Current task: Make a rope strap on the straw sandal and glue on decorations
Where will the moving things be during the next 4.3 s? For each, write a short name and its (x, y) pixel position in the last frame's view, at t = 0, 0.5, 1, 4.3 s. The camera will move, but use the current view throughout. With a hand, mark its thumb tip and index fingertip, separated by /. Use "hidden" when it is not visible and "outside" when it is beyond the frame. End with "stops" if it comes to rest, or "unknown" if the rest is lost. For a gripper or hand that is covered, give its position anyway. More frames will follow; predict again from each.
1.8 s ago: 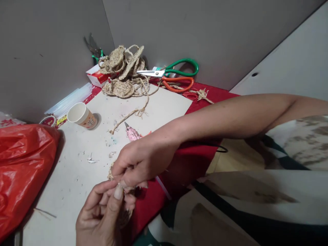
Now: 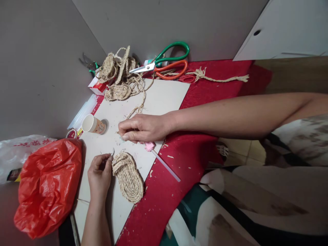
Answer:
small silver ornament: (112, 156) (101, 159) (121, 170) (94, 165)
left hand: (109, 157)/(106, 153) (100, 159)/(101, 161) (116, 171)/(119, 174) (92, 162)/(94, 171)
right hand: (124, 139)/(131, 140) (123, 145)/(127, 146) (126, 174)/(118, 170) (117, 152)/(127, 150)

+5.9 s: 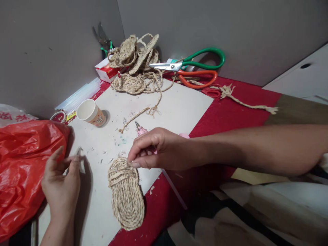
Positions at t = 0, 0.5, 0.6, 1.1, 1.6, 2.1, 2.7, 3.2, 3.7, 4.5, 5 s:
woven straw sandal: (126, 193) (126, 193) (126, 193) (126, 193) (129, 190) (133, 186) (133, 187) (134, 186) stops
small silver ornament: (79, 152) (83, 156) (83, 157) (102, 163) (109, 163) (115, 164) (109, 171) (110, 169) stops
right hand: (133, 166)/(131, 167) (134, 168)/(131, 167) (134, 169)/(133, 169) (137, 175)/(133, 175) (142, 189)/(140, 192) (138, 175)/(135, 180) (135, 173)/(133, 173) (115, 163)/(115, 163) (117, 165)/(115, 166) (119, 159)/(119, 163) (122, 139)/(125, 144)

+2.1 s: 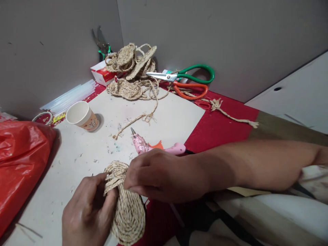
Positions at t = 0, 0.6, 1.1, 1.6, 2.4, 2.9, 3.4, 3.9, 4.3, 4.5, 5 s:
pink hot glue gun: (150, 149) (150, 149) (150, 149) (150, 149) (150, 149) (150, 149) (150, 149) (158, 139) (166, 128) (161, 145) (152, 179)
small silver ornament: (107, 175) (99, 184) (102, 182) (104, 183) (105, 180) (103, 182) (107, 177) (104, 178) (98, 182) hidden hidden
left hand: (111, 186)/(108, 180) (109, 199)/(111, 189) (109, 211)/(113, 189) (106, 200)/(112, 186) (107, 197)/(112, 187) (110, 195)/(111, 188) (110, 181)/(105, 185) (107, 181)/(102, 185) (95, 181)/(90, 184) unknown
right hand: (134, 190)/(130, 196) (131, 188)/(128, 187) (108, 175)/(107, 175) (109, 177)/(107, 178) (112, 170)/(112, 175) (117, 147)/(120, 154) unknown

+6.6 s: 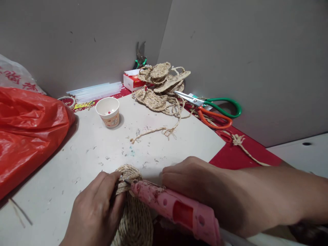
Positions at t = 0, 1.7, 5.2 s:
pink hot glue gun: (175, 206) (171, 151) (165, 147)
small silver ornament: hidden (102, 166) (127, 182)
left hand: (121, 188)/(123, 179) (102, 165)/(102, 163) unknown
right hand: (193, 220)/(186, 207) (177, 164)/(184, 160) (125, 184)/(142, 188)

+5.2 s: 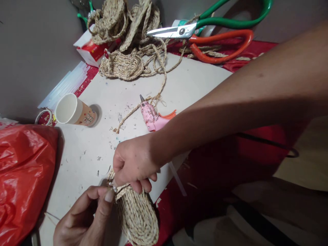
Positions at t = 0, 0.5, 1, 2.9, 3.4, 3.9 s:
right hand: (113, 188)/(130, 186) (121, 185)/(131, 189) (117, 189)/(137, 193) (122, 165)/(132, 168) unknown

